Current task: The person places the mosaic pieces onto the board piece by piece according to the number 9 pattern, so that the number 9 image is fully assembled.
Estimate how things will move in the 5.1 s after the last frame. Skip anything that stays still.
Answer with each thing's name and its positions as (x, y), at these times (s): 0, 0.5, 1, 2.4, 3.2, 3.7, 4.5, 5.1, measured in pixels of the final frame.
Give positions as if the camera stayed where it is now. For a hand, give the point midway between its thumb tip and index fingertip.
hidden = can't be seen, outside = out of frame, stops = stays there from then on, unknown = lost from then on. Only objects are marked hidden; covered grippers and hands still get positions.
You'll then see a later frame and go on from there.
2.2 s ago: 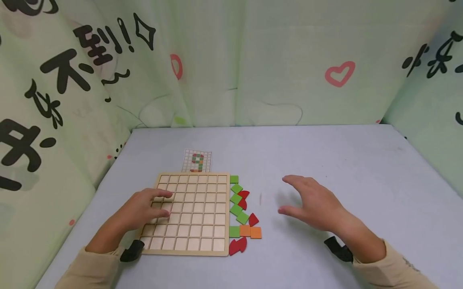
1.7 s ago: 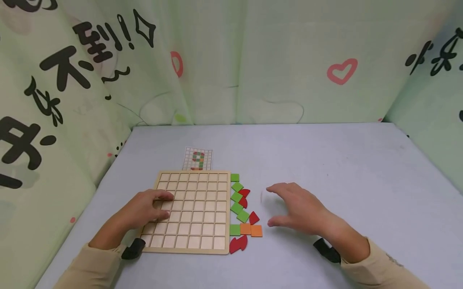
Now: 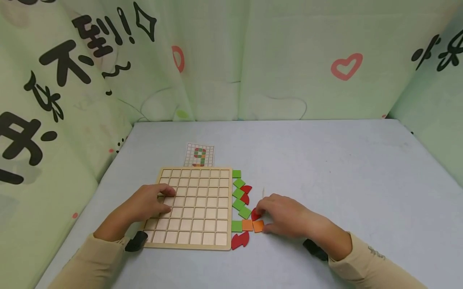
right hand: (265, 222) (267, 221) (266, 223) (264, 223) (266, 223) (266, 224) (262, 221) (265, 212)

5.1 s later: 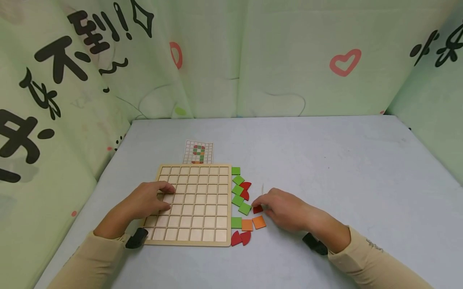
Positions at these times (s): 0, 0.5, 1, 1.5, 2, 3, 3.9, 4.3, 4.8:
red quarter-circle mosaic piece: (258, 209) (264, 207) (262, 207) (263, 206) (264, 204) (255, 192) (242, 182) (238, 180) (231, 179)
right hand: (264, 208) (268, 205) (268, 205) (268, 206) (267, 204) (260, 193) (245, 182) (240, 180) (236, 180)

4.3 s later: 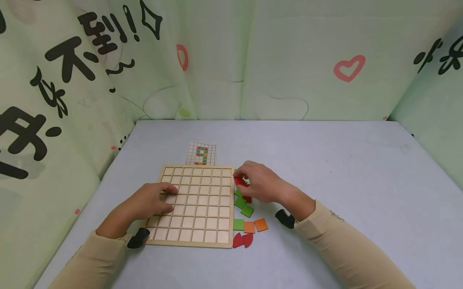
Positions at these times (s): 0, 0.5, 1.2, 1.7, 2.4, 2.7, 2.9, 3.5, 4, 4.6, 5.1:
red quarter-circle mosaic piece: (240, 181) (234, 181) (225, 177) (217, 174) (208, 172) (206, 172) (206, 172) (206, 175) stops
right hand: (243, 182) (238, 182) (229, 179) (222, 175) (213, 174) (211, 174) (211, 174) (211, 178) stops

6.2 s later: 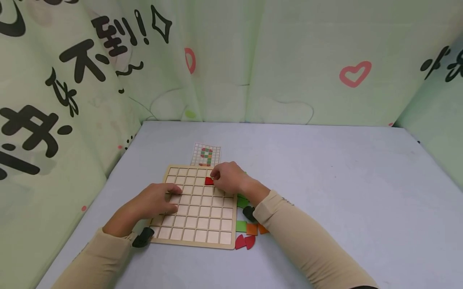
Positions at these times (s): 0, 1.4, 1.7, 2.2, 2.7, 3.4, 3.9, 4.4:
right hand: (220, 178) (231, 175) (244, 176) (254, 179) (253, 176) stops

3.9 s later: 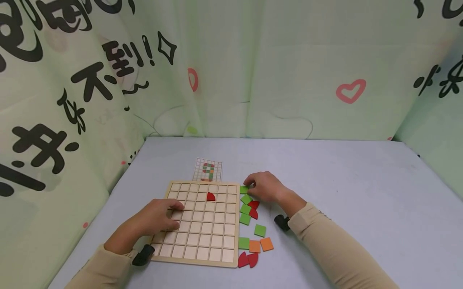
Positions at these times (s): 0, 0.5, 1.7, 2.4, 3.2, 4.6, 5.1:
green square mosaic piece: (244, 190) (244, 190) (242, 184) (223, 184) (217, 187) (206, 192) (204, 194)
right hand: (253, 187) (253, 186) (250, 182) (231, 182) (225, 185) (213, 190) (212, 191)

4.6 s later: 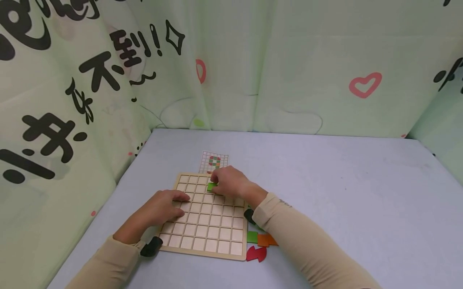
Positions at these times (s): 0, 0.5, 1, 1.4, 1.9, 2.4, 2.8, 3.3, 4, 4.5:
right hand: (219, 184) (218, 185) (218, 186) (217, 187) (216, 190) (215, 188) (220, 182) (240, 184) (265, 192) (269, 194)

